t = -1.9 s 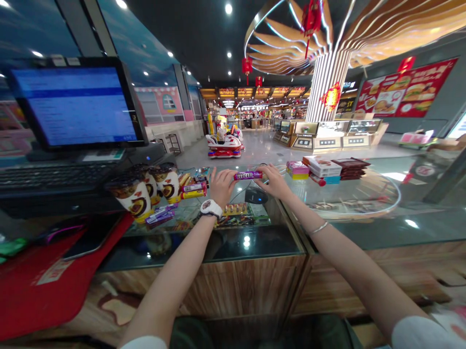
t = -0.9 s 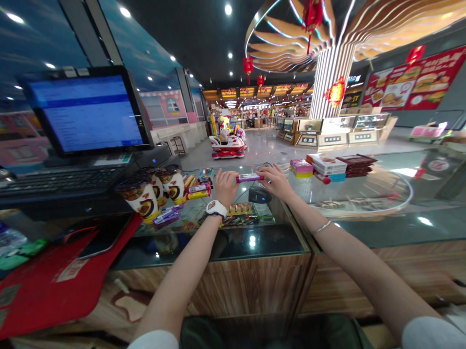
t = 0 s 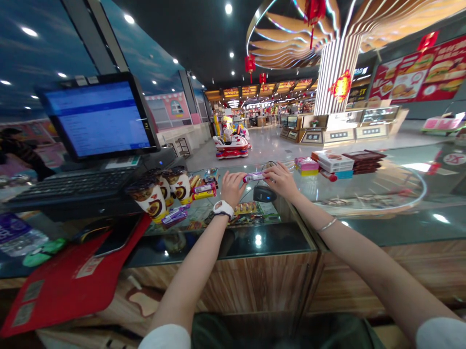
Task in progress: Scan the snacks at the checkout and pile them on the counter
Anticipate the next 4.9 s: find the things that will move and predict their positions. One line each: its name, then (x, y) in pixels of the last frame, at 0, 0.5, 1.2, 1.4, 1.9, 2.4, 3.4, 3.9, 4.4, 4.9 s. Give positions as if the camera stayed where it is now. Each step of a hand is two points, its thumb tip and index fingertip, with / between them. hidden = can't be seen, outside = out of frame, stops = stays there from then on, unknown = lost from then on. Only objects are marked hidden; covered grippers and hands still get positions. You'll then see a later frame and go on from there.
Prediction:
purple Mentos candy roll: (254, 176) (249, 174) (249, 175) (246, 177) (246, 177) (245, 178) (246, 178) (247, 177) (251, 177) (275, 174)
black handheld barcode scanner: (264, 195) (264, 195) (264, 192) (265, 181) (272, 177) (271, 179) (271, 186) (269, 194) (267, 191) (267, 191)
left hand: (246, 182)/(247, 176) (241, 180)/(242, 175) (241, 182)/(242, 177) (240, 182)/(241, 178) (239, 183)/(240, 179) (239, 184)/(239, 180) (238, 183)/(239, 179) (240, 184)/(241, 179) (243, 183)/(243, 178) (264, 180)/(266, 174)
right hand: (265, 178)/(263, 180) (279, 185)/(265, 180) (277, 193)/(264, 186) (274, 189)/(266, 178) (278, 185)/(277, 179) (277, 187)/(277, 179) (281, 190)/(268, 183) (281, 194)/(266, 191) (280, 187)/(265, 177) (290, 179)/(287, 173)

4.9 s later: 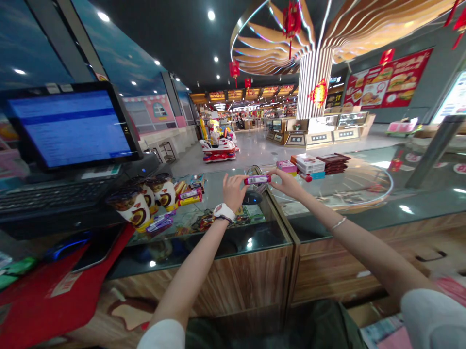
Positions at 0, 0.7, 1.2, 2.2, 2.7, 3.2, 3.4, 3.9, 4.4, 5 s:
purple Mentos candy roll: (257, 179) (296, 179) (290, 177) (290, 180) (289, 178) stops
left hand: (247, 185)/(249, 179) (286, 187)/(289, 176) (287, 186)/(285, 180) (290, 185)/(287, 179) stops
right hand: (270, 183)/(267, 178) (310, 182)/(306, 180) (300, 174)/(293, 173) (292, 184)/(292, 175) (291, 182)/(291, 175) (294, 184)/(291, 176) stops

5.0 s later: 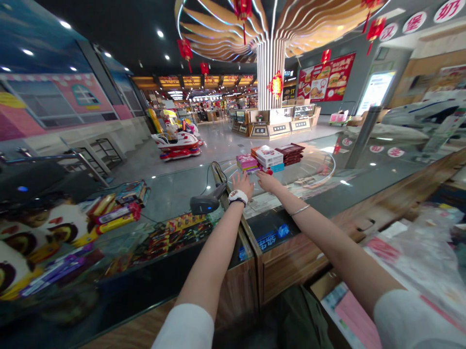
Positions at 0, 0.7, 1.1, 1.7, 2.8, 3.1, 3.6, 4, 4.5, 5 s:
purple Mentos candy roll: (115, 215) (115, 215) (115, 215) (115, 215) (115, 215) (119, 221) (141, 211) (175, 193) (190, 188) (192, 190)
left hand: (252, 183)/(250, 176) (221, 193)/(220, 180) (170, 210)/(168, 197) (130, 226)/(128, 209) (128, 227)/(134, 219) (128, 225)/(127, 214) (143, 215)/(146, 204) (174, 198)/(177, 188) (187, 195)/(188, 184) (188, 196)/(189, 185)
right hand: (259, 181)/(254, 174) (233, 187)/(230, 173) (189, 205)/(181, 190) (146, 220)/(134, 205) (142, 222)/(136, 216) (137, 219)/(130, 217) (161, 206)/(157, 203) (193, 195)/(185, 186) (205, 186)/(199, 180) (205, 188)/(202, 184)

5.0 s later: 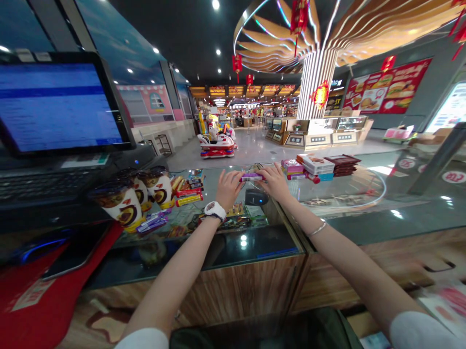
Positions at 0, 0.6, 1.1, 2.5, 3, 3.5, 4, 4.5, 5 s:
purple Mentos candy roll: (251, 177) (251, 178) (251, 181) (237, 178) (233, 179) (233, 180) (233, 180) (235, 178) (240, 178)
black handheld barcode scanner: (256, 197) (256, 197) (256, 197) (272, 166) (256, 183) (256, 182) (255, 184) (250, 191) (249, 195)
left hand: (243, 183)/(245, 174) (242, 183)/(244, 176) (244, 185)/(244, 178) (229, 183)/(230, 178) (228, 185)/(228, 179) (227, 185)/(228, 180) (228, 185)/(228, 179) (228, 184)/(228, 179) (232, 184)/(232, 178)
right hand: (257, 179)/(255, 175) (257, 181)/(253, 173) (258, 182)/(253, 177) (276, 177)/(273, 170) (263, 193)/(259, 187) (262, 192)/(259, 187) (261, 193)/(256, 185) (258, 198)/(249, 187) (261, 200)/(248, 193)

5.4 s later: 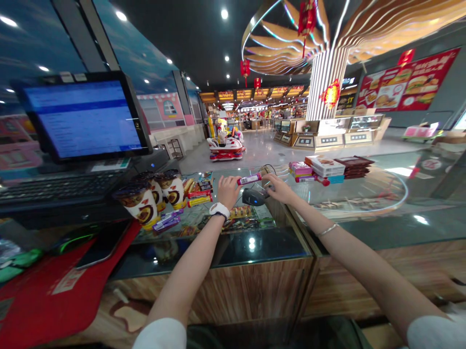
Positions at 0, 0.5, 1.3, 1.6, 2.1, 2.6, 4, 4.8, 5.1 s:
purple Mentos candy roll: (249, 179) (256, 181) (302, 172) (307, 175) stops
left hand: (242, 186)/(242, 179) (246, 184)/(248, 178) (292, 184)/(297, 174) (303, 188)/(303, 180) (305, 186)/(301, 178) (304, 187)/(302, 178) (304, 188)/(302, 181) stops
right hand: (269, 190)/(258, 180) (266, 183)/(261, 179) (312, 189)/(307, 175) (318, 192)/(311, 179) stops

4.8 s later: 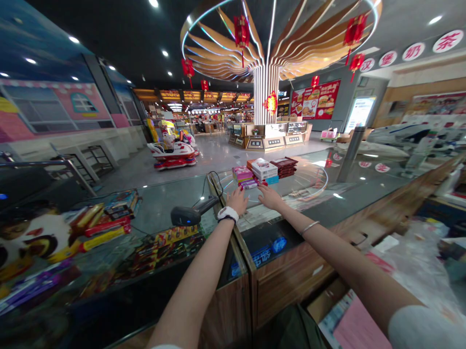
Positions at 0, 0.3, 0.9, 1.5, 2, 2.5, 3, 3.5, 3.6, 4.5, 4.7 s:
yellow candy roll: (108, 237) (108, 237) (108, 237) (108, 237) (108, 237) (108, 237) (108, 237) (116, 250) (117, 251) (162, 213) (177, 205)
left hand: (247, 198)/(246, 190) (247, 197)/(246, 192) (247, 198)/(245, 189) (219, 218)/(218, 203) (145, 247)/(147, 228) (111, 254)/(118, 234) (110, 262)/(111, 242) (103, 263)/(111, 252) (102, 264)/(111, 253) (155, 221)/(156, 209) (171, 213)/(170, 201)
right hand: (259, 196)/(256, 187) (259, 196)/(256, 188) (259, 196)/(255, 186) (229, 211)/(224, 195) (172, 246)/(159, 228) (135, 250)/(117, 235) (140, 253)/(128, 237) (140, 251)/(130, 240) (142, 250)/(130, 241) (179, 211)/(173, 207) (191, 205)/(186, 200)

